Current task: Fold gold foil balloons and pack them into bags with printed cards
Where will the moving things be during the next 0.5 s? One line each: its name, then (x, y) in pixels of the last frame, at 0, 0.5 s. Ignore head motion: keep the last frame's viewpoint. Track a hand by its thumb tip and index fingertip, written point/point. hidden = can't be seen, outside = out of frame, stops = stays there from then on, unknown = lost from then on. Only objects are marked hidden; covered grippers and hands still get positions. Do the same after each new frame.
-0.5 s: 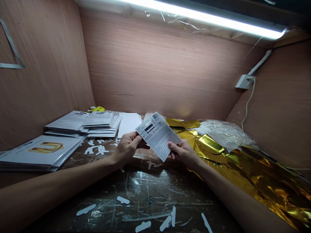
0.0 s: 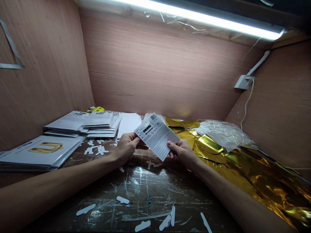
printed white card with clear plastic bag: (157, 137) (167, 130)
left hand: (146, 137)/(148, 139) (157, 126)/(156, 128)
right hand: (166, 142)/(171, 156) (175, 135)/(179, 146)

